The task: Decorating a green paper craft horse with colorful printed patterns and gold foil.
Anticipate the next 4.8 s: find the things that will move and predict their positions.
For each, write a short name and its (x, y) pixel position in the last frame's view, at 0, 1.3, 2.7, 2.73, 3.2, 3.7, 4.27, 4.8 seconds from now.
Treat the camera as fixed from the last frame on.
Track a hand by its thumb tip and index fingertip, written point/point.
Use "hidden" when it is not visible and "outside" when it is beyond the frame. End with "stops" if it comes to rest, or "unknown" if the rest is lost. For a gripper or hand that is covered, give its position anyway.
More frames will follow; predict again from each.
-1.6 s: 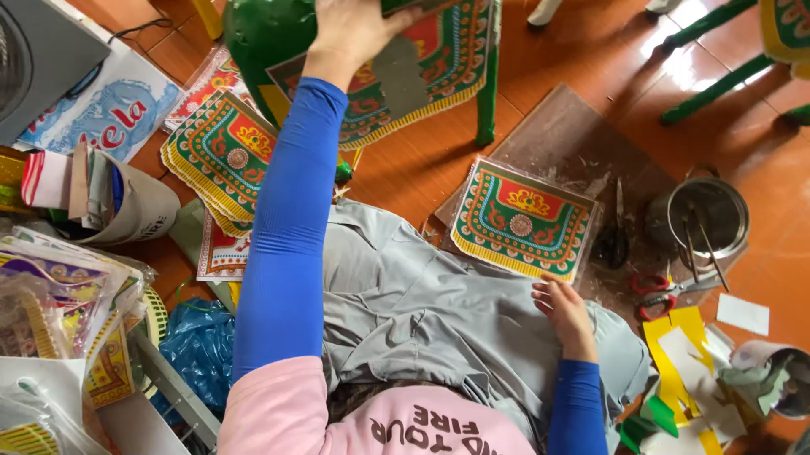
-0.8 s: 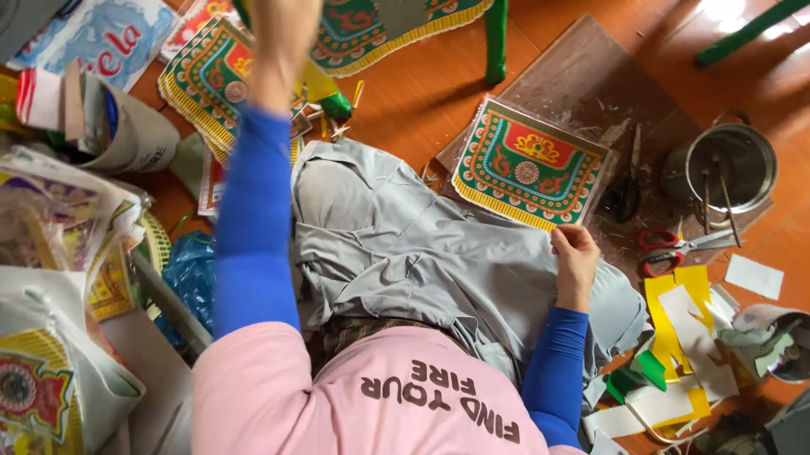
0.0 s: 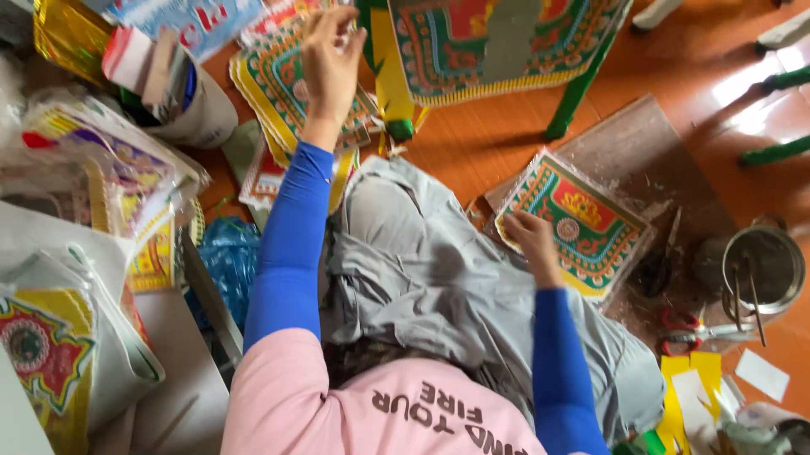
green paper horse: (487, 38) (491, 6) (484, 1) (483, 0) (482, 4) (474, 2) outside outside
left hand: (362, 31)/(353, 20) (381, 39)/(367, 25) (388, 35)/(377, 35) (387, 34)/(375, 34) (381, 31)/(372, 33) (377, 28)/(366, 27) (382, 28)/(361, 16) (383, 29)/(362, 10)
right hand: (506, 218)/(504, 223) (409, 129)/(413, 126) (408, 125)/(407, 121) (408, 125)/(407, 120) (416, 127)/(416, 121) (414, 123)/(412, 121) (413, 122)/(411, 119) (402, 129)/(403, 120)

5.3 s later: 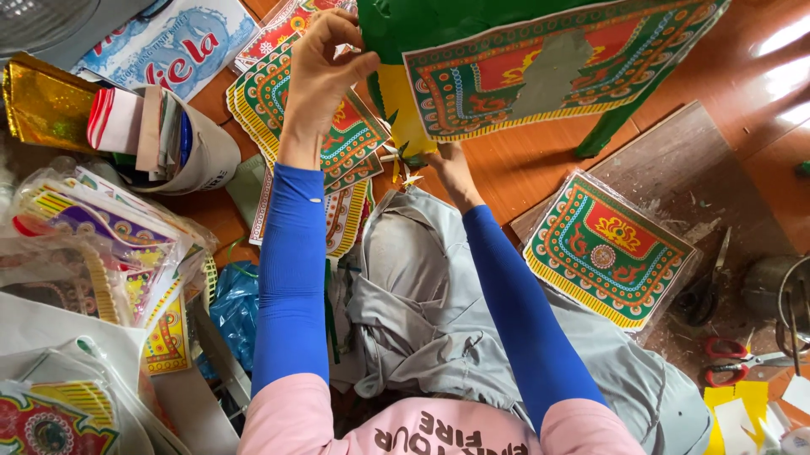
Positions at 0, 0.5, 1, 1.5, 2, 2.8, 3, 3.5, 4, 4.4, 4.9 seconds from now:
green paper horse: (534, 51) (489, 100) stops
left hand: (382, 64)/(360, 50) (344, 70)/(337, 58) (328, 31)/(320, 27) (455, 202)/(454, 201) (455, 229)/(459, 224) (453, 232)/(458, 229) (446, 232)/(450, 228) (453, 245)/(457, 240) (406, 220)/(409, 212) (324, 225)/(326, 220) (268, 228)/(262, 225)
right hand: (424, 153)/(429, 131) (570, 278)/(565, 264) (585, 312)/(581, 302) (589, 320)/(582, 331) (595, 329)/(597, 318) (770, 438)/(777, 434) outside outside outside (763, 451)/(760, 448) (681, 345)/(677, 341)

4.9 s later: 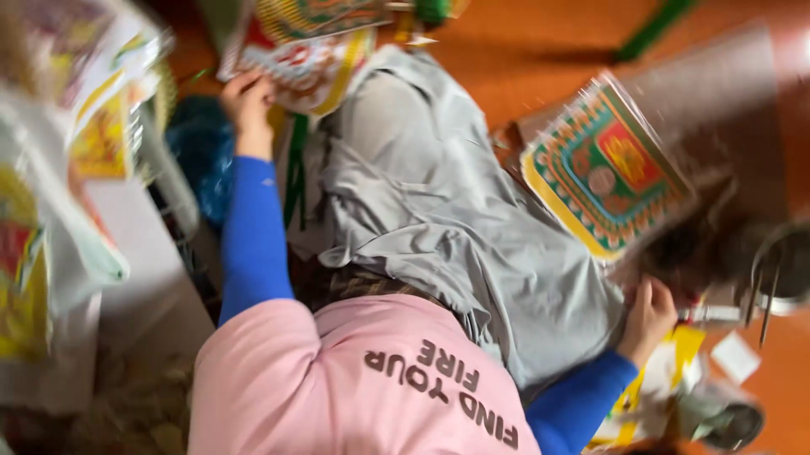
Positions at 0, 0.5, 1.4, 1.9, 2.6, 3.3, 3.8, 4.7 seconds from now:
pink ornamental paper cutout with white back: hidden (334, 69) (334, 69) (297, 64) (250, 57) (635, 166) (596, 191) (604, 168)
glue brush stick: (741, 289) (741, 289) (741, 289) (741, 289) (741, 289) (741, 289) (741, 289) (704, 240)
pack of red and white printed patterns: (301, 66) (301, 66) (312, 24) (313, 61) (324, 56) stops
left hand: (266, 75)/(260, 71) (274, 102)/(276, 104) (301, 45)/(303, 30) (324, 52)/(314, 33) (246, 62)/(239, 55) (554, 214)/(578, 184) (523, 177)/(527, 175) (533, 173)/(544, 165)
right hand: (646, 276)/(643, 273) (643, 270)/(641, 268) (636, 273)/(634, 270) (624, 275)/(623, 273) (626, 277)/(624, 274) (578, 186)/(568, 173) (698, 247)/(708, 237) (675, 274)/(668, 263)

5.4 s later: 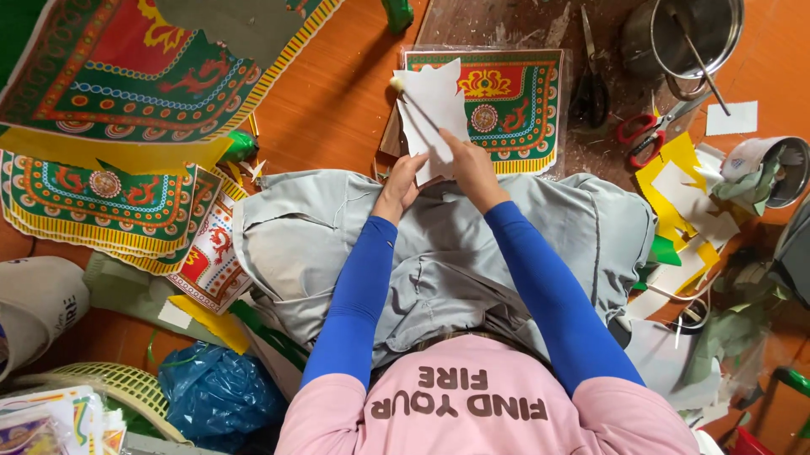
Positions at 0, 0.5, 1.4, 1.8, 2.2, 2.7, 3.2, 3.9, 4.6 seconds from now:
pink ornamental paper cutout with white back: (433, 116) (441, 118) (443, 110) (434, 112) (433, 114) (410, 100) (405, 114) (405, 102) (408, 105)
glue brush stick: (424, 114) (457, 201) (441, 160) (435, 108) (677, 27) (674, 37) stops
left hand: (425, 153)/(435, 151) (424, 151)/(433, 150) (428, 155)/(437, 158) (426, 156)/(434, 156) (421, 157)/(431, 154) (405, 141)/(413, 135) (389, 144)/(397, 138) (401, 133)/(408, 132) (408, 134)/(414, 133)
right hand: (460, 153)/(446, 129) (484, 229)/(478, 212) (476, 195)/(461, 170) (473, 148)/(463, 120) (662, 81)/(666, 59) (320, 398)/(287, 396) outside/(273, 436) outside/(291, 437) (365, 438)/(297, 411)

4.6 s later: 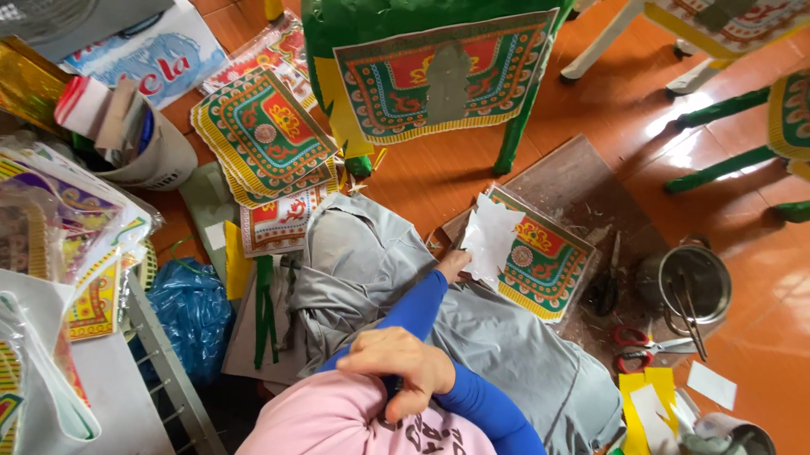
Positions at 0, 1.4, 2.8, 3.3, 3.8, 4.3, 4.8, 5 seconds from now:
pink ornamental paper cutout with white back: (489, 238) (464, 148) outside outside outside outside outside outside
left hand: (475, 256)/(477, 259) (408, 158)/(412, 146) outside (420, 27)/outside (424, 53)/outside (418, 61)/outside (412, 70)/outside (407, 71)/outside
right hand: (400, 410)/(360, 354) (496, 152)/(485, 135) outside outside outside outside (441, 52)/outside (451, 50)/outside

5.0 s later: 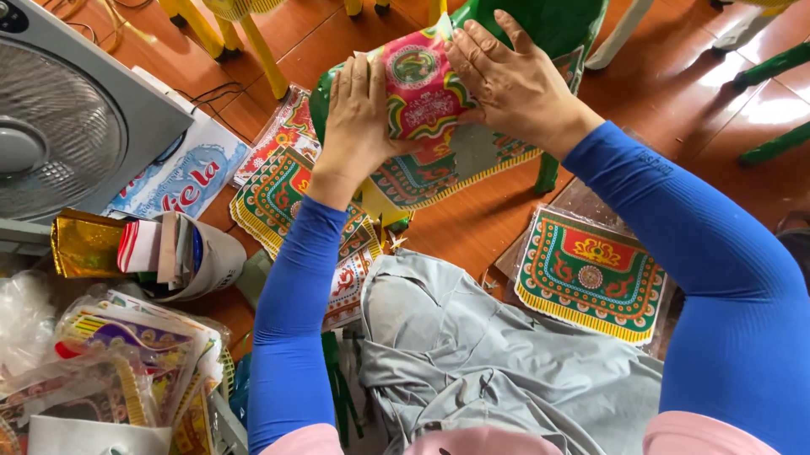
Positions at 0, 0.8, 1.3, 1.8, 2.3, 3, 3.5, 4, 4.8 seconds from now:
green paper horse: (456, 107) (456, 149) (392, 104) stops
pink ornamental paper cutout with white back: (418, 82) (416, 134) stops
glue brush stick: (800, 327) (800, 327) (800, 327) (800, 327) (800, 327) (800, 327) (778, 305) (744, 293) (671, 245)
green paper strips with pale backs: (338, 385) (338, 385) (338, 385) (338, 385) (294, 422) (355, 371) (342, 378) (326, 386) outside
left hand: (419, 147)/(373, 53) (545, 251)/(530, 229) (436, 275)/(435, 265) (285, 334)/(283, 334) (303, 337)/(305, 335) (304, 331)/(296, 327) (278, 332)/(273, 332) (261, 329)/(253, 325) (318, 279)/(319, 261)
right hand: (464, 118)/(452, 46) (591, 120)/(590, 128) (607, 200)/(619, 214) (586, 286)/(585, 288) (618, 313)/(613, 313) (712, 295)/(711, 295) (756, 316)/(755, 315) (706, 320)/(723, 310) (646, 302)/(650, 293)

